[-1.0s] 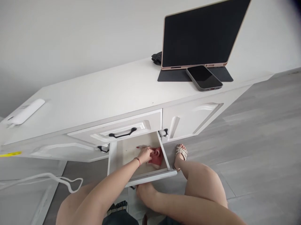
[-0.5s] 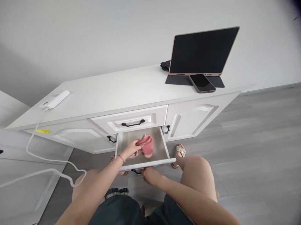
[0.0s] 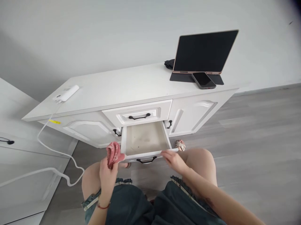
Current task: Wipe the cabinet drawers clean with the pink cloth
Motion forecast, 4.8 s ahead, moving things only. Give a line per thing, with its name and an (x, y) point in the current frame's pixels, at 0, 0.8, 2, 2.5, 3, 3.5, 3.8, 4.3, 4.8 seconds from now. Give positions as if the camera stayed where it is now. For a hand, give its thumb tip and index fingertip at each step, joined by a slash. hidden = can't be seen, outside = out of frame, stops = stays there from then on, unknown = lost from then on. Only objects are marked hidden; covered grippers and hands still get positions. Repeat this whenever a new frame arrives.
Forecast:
pink cloth: (150, 144) (151, 154) hidden (142, 166) (127, 166) (169, 156) (159, 157) (115, 163) (114, 167)
right hand: (164, 157)/(159, 156) (175, 140)/(173, 148) (174, 140)/(174, 148) (173, 141)/(176, 148) (173, 141)/(177, 149) (176, 139)/(175, 148) (178, 138)/(174, 148) (166, 147)/(163, 147) (147, 163)/(146, 162)

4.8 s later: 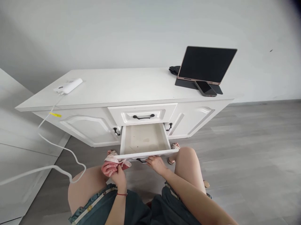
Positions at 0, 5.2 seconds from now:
pink cloth: (113, 166) (153, 143)
white drawer with black handle: (145, 156) (144, 129)
right hand: (147, 164)/(146, 162) (155, 141)/(150, 144)

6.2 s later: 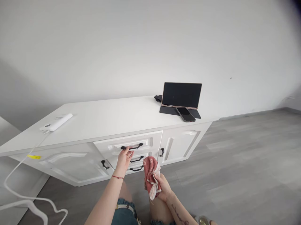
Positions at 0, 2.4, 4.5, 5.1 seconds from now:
pink cloth: (151, 176) hidden (131, 147) (124, 179)
white drawer with black handle: (132, 145) (136, 189) (137, 191) (137, 192)
left hand: (129, 147)/(128, 148) (131, 198)/(131, 198) (130, 199)/(132, 200) (130, 200)/(132, 198)

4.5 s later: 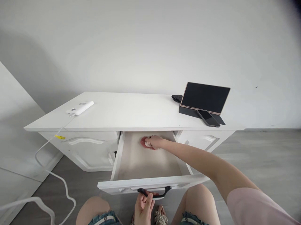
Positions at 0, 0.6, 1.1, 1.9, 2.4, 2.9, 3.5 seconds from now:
pink cloth: (147, 142) (140, 173) (133, 141) (130, 166) (142, 170) (132, 159) (126, 162)
white drawer with black handle: (154, 187) (154, 188) (152, 188) (152, 189) (153, 190) (153, 172) (155, 165)
left hand: (149, 193)/(148, 195) (149, 194)/(149, 193) (150, 193)/(150, 196) (150, 195)/(150, 197) (150, 195)/(151, 195) (150, 178)/(147, 183) (152, 176)/(146, 168)
right hand: (151, 149)/(147, 146) (145, 177)/(136, 178) (137, 144)/(134, 143) (133, 171)/(126, 166) (148, 175)/(134, 176) (146, 163)/(131, 155) (133, 172)/(122, 172)

